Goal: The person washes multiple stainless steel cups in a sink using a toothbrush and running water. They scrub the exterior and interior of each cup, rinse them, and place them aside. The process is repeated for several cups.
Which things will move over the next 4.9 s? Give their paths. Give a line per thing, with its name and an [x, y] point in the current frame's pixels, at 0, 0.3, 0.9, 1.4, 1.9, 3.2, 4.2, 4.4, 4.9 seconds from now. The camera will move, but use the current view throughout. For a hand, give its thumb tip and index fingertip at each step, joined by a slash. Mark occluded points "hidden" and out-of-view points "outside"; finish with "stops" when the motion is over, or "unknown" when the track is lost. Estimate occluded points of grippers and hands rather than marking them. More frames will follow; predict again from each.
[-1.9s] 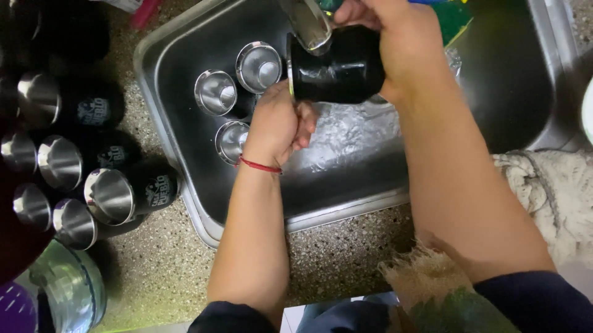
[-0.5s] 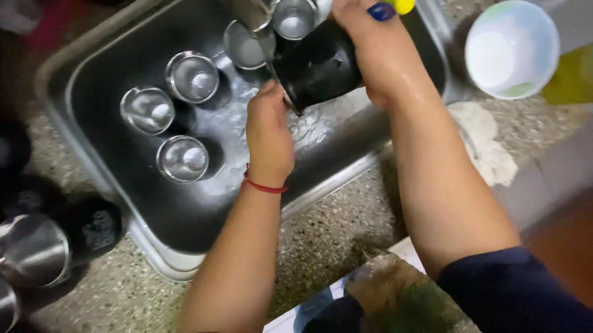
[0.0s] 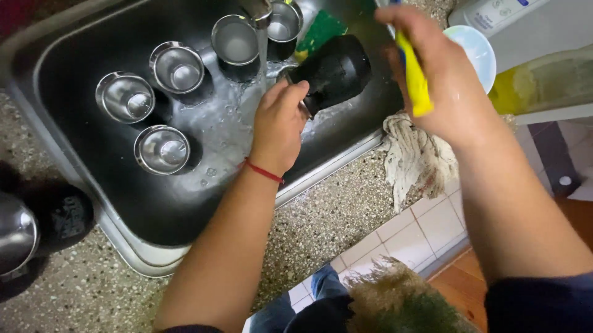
black steel-rimmed cup: [332, 74] [326, 68] [315, 82] [332, 81] [321, 66] [314, 61] [311, 66] [287, 58] [224, 34]
blue and yellow toothbrush: [408, 60] [371, 100] [483, 83] [492, 71] [375, 97] [344, 109] [293, 80] [244, 30] [274, 16]
metal faucet spout: [254, 8] [254, 8] [254, 8] [254, 8] [254, 8] [254, 8] [254, 8] outside outside
left hand: [301, 94]/[306, 92] [303, 103]/[313, 95] [298, 96]/[303, 96] [313, 98]/[310, 104] [318, 86]/[318, 76] [313, 97]/[314, 74] [308, 103]/[310, 94] [303, 107]/[306, 108] [218, 71]/[225, 68]
right hand: [396, 65]/[380, 24] [397, 115]/[371, 87] [501, 98]/[481, 65] [493, 81]/[481, 59] [374, 102]/[367, 83] [347, 112]/[347, 98] [293, 85]/[289, 64] [252, 37]/[237, 18] [277, 16]/[272, 20]

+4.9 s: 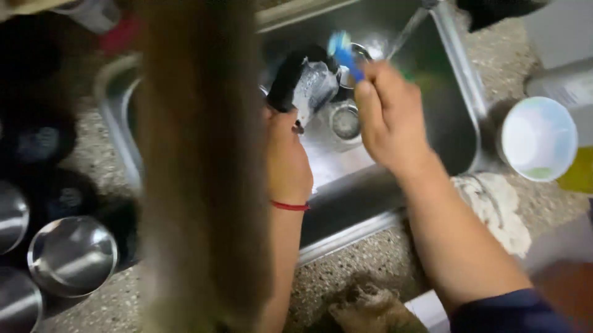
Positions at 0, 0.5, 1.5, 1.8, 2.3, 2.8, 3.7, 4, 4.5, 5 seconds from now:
black steel-rimmed cup: [304, 85] [283, 75] [292, 82] [288, 84] [292, 81] stops
blue and yellow toothbrush: [361, 80] [333, 86] [332, 98] [318, 118] [321, 111] [336, 87] [335, 91] [331, 97] [323, 107] [316, 111]
left hand: [291, 118]/[298, 115] [261, 102]/[275, 96] [273, 109]/[285, 97] [259, 115]/[272, 108] [260, 105]/[275, 110] [273, 89]/[290, 90] [253, 101]/[263, 97] [255, 106]/[267, 107] [261, 103]/[263, 106] [265, 106]/[274, 99]
right hand: [366, 81]/[358, 82] [321, 99]/[324, 103] [325, 104]/[327, 107] [317, 113]/[320, 114] [324, 104]/[324, 109] [331, 97]/[330, 102] [327, 103]/[327, 109] [323, 100]/[325, 107] [320, 104]/[323, 106] [318, 106]/[320, 105]

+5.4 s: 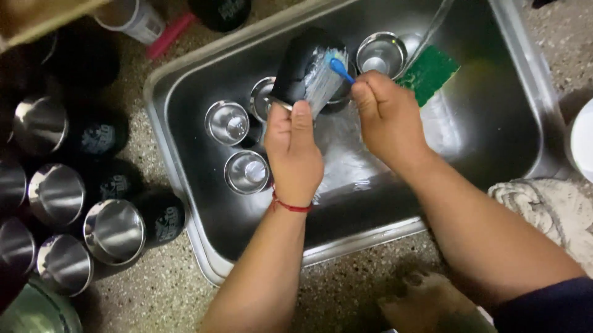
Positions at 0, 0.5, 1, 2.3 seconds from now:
blue and yellow toothbrush: [356, 85] [354, 85] [362, 74] [349, 95]
left hand: [297, 106]/[308, 109] [296, 111]/[307, 109] [305, 107]/[309, 124] [290, 98]/[299, 121]
right hand: [346, 99]/[349, 101] [346, 95]/[344, 103] [356, 85]/[357, 103] [346, 93]/[361, 106]

